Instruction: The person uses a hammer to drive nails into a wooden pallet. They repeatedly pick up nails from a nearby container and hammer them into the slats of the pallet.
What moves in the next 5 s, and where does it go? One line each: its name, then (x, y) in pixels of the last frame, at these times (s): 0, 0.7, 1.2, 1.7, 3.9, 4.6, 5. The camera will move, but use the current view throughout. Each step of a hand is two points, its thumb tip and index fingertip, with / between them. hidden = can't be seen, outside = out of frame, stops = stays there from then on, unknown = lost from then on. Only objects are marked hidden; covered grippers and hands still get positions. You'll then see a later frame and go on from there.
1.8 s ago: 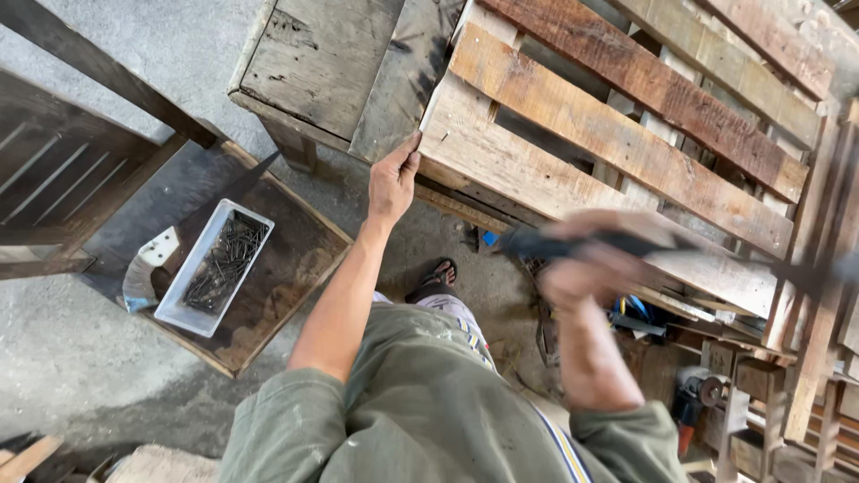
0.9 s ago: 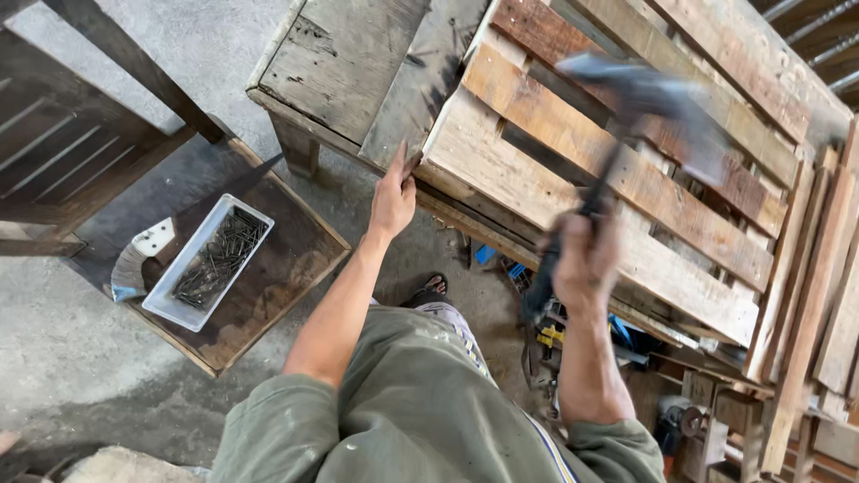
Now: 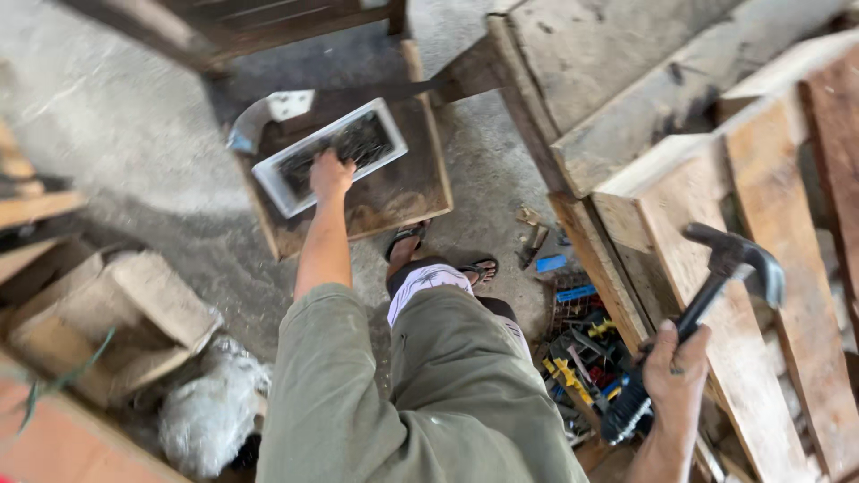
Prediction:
claw hammer with black handle: (698, 309) (683, 323) (686, 324) (683, 330) (806, 253) outside (812, 243)
small dark nail: hidden (351, 148) (634, 216) (811, 148) hidden hidden hidden
left hand: (349, 163)/(332, 152) (363, 152)/(358, 145) (630, 227)/(662, 195) (806, 163)/(830, 139) (707, 182)/(705, 161) (708, 183)/(700, 169) (703, 179)/(702, 157)
right hand: (666, 320)/(670, 327) (658, 337)/(664, 347) (656, 337)/(660, 343) (658, 342)/(658, 345) (796, 294)/(803, 281) (847, 301)/(819, 286) (785, 268)/(781, 272)

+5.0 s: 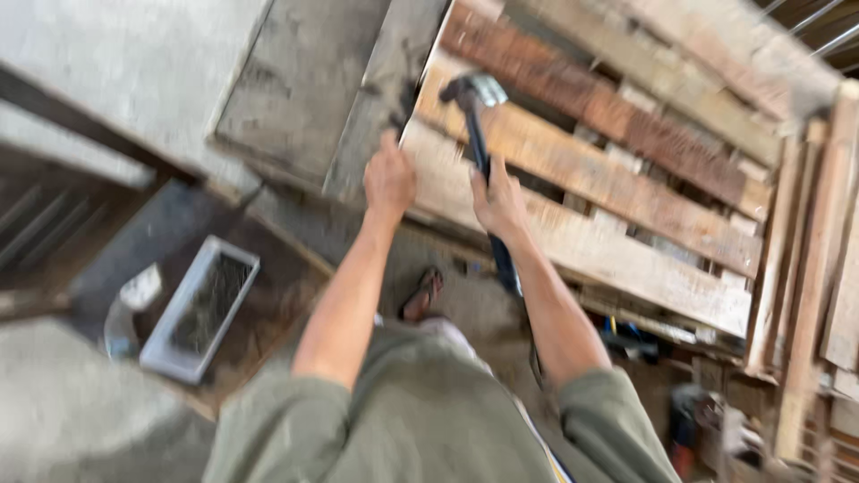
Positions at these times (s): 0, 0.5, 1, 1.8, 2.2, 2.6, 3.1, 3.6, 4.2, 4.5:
claw hammer with black handle: (479, 148) (480, 163) (499, 219) (511, 227) (535, 236) (547, 253) (585, 240) (574, 239) (517, 237) (720, 316)
small dark nail: hidden hidden hidden (209, 312) (362, 224) (463, 186) (464, 186) (460, 190) hidden hidden
left hand: (412, 155)/(400, 143) (392, 156)/(372, 132) (211, 322)/(203, 320) (216, 295)/(210, 294) (354, 231)/(351, 215) (468, 187)/(471, 178) (464, 191)/(467, 183) (461, 192)/(465, 183) (421, 185)/(418, 160) (420, 191)/(417, 166)
right hand: (478, 173)/(489, 176) (480, 183)/(490, 179) (491, 241)/(506, 243) (505, 248)/(520, 249) (517, 263)/(519, 262) (532, 283)/(534, 277) (549, 281)/(549, 272) (542, 275)/(546, 271) (519, 263)/(529, 262) (647, 318)/(641, 289)

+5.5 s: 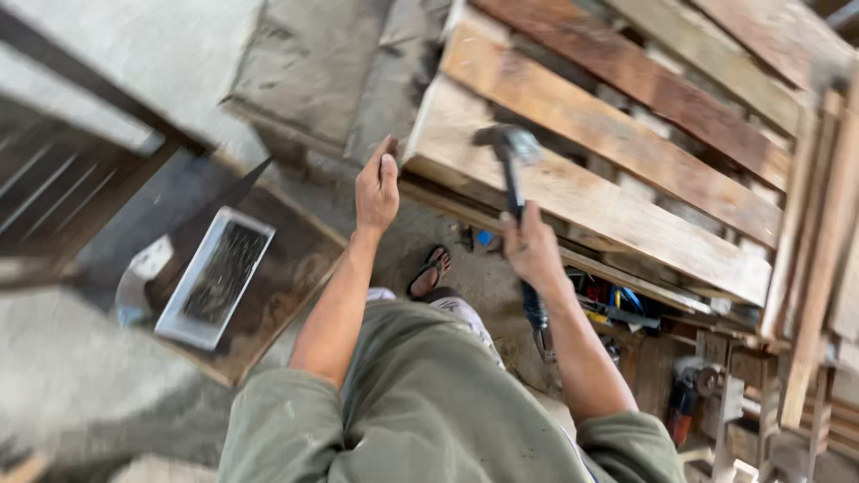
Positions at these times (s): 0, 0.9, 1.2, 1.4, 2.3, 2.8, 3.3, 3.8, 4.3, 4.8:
claw hammer with black handle: (514, 195) (520, 204) (521, 213) (525, 209) (523, 228) (520, 226) (568, 279) (675, 420) (706, 430) (709, 426)
small dark nail: hidden hidden hidden hidden hidden hidden (335, 276) (662, 330) (738, 317) (748, 314)
left hand: (387, 154)/(387, 137) (254, 221)/(242, 225) (235, 223)/(227, 220) (230, 217)/(222, 209) (252, 243)/(240, 240) (254, 247)/(248, 244) (342, 254)/(346, 247) (665, 333)/(666, 325) (737, 322)/(738, 313) (752, 315)/(746, 311)
right hand: (512, 211)/(525, 211) (505, 224)/(519, 234) (505, 231)/(517, 241) (508, 232)/(517, 239) (505, 252)/(518, 259) (505, 251)/(516, 256) (560, 303)/(559, 301) (663, 425)/(661, 424) (694, 440)/(684, 439) (698, 434)/(687, 434)

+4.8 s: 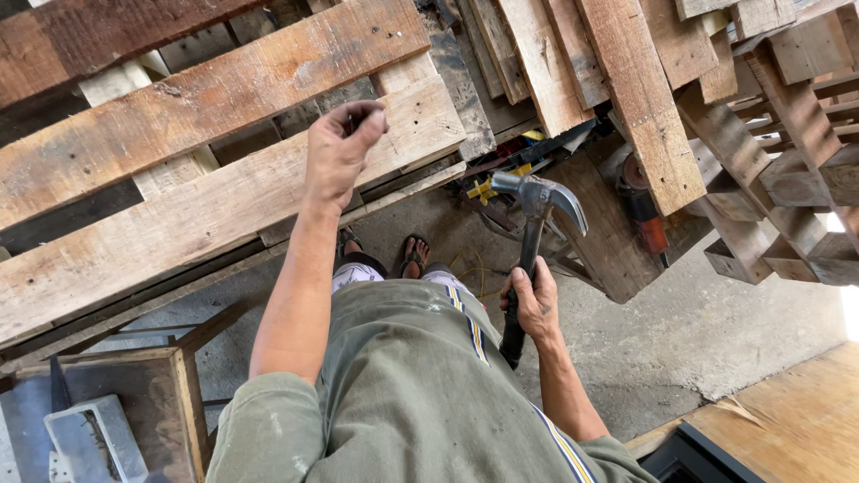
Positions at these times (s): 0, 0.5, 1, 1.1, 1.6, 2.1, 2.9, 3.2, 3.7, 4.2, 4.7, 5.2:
claw hammer with black handle: (532, 241) (536, 218) (551, 135) (517, 127) (485, 132) (500, 144) (706, 169) (502, 152) (493, 142) (482, 146) (485, 143) (490, 142)
small dark nail: (381, 118) (424, 82) (430, 84) (430, 88) (422, 85) hidden hidden hidden hidden hidden hidden hidden
small dark nail: hidden hidden hidden hidden hidden hidden hidden hidden hidden hidden (412, 143) (415, 117)
left hand: (380, 118)/(382, 113) (428, 87)/(426, 85) (431, 91)/(430, 88) (432, 92)/(432, 91) (422, 90)/(423, 84) (324, 116)/(322, 95) (332, 121)/(322, 106) (323, 121)/(310, 100) (299, 126)/(295, 109) (335, 140)/(295, 96) (410, 127)/(410, 105) (423, 108)/(424, 103)
right hand: (515, 269)/(514, 272) (522, 252)/(518, 251) (527, 187)/(529, 183) (504, 174)/(513, 171) (490, 167)/(497, 160) (516, 167)/(522, 172) (591, 226)/(584, 205) (502, 172)/(508, 174) (488, 176)/(505, 175) (479, 175)/(497, 176) (474, 167)/(483, 167) (477, 168)/(480, 168)

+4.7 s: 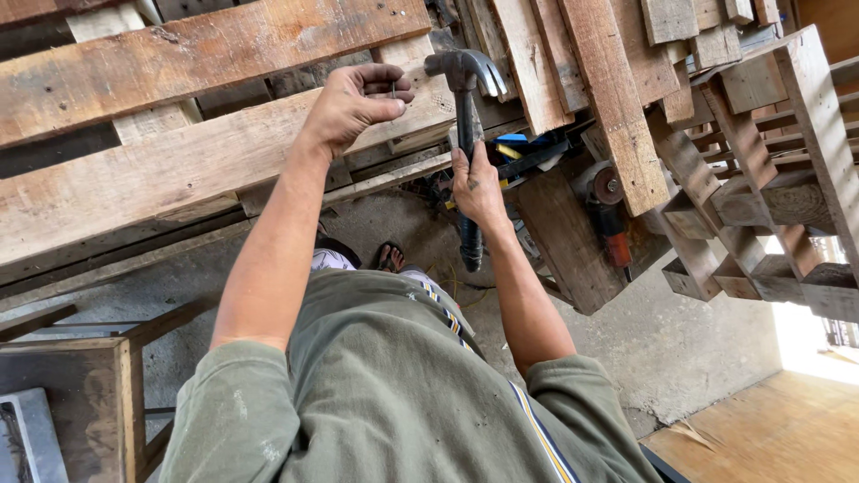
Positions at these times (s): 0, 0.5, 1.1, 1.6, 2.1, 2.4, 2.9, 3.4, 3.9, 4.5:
claw hammer with black handle: (466, 127) (470, 127) (543, 104) (533, 97) (546, 73) (464, 132) (483, 126) (608, 155) (460, 152) (378, 178)
left hand: (397, 96)/(398, 77) (410, 87)/(411, 84) (412, 93)/(414, 89) (380, 96)/(380, 81) (307, 110)/(272, 71) (304, 107)/(268, 67) (300, 107)/(265, 66) (305, 104)/(272, 61) (292, 128)/(262, 87) outside
right hand: (454, 148)/(463, 152) (457, 151)/(460, 154) (507, 167)/(507, 161) (514, 185)/(511, 173) (571, 203)/(548, 159) (475, 152)/(486, 161) (495, 157)/(499, 152) (528, 162)/(525, 140) (464, 182)/(460, 171) (257, 190)/(283, 192)

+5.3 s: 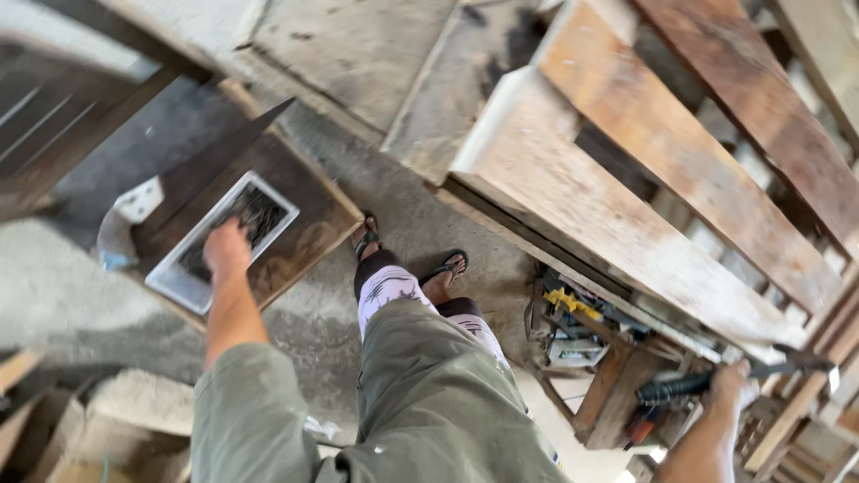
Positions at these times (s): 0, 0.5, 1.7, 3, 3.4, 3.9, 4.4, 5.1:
claw hammer with black handle: (752, 372) (751, 397) (760, 438) outside outside outside outside outside
small dark nail: hidden (292, 235) outside (850, 327) outside hidden hidden outside
left hand: (247, 221)/(241, 219) (272, 223)/(286, 226) outside (836, 322)/(835, 320) (856, 325)/(851, 315) outside (853, 300)/outside (836, 293)/(846, 289)
right hand: (749, 348)/(732, 365) (747, 384)/(734, 387) (753, 447)/(736, 445) outside outside outside (853, 409)/(847, 412) outside

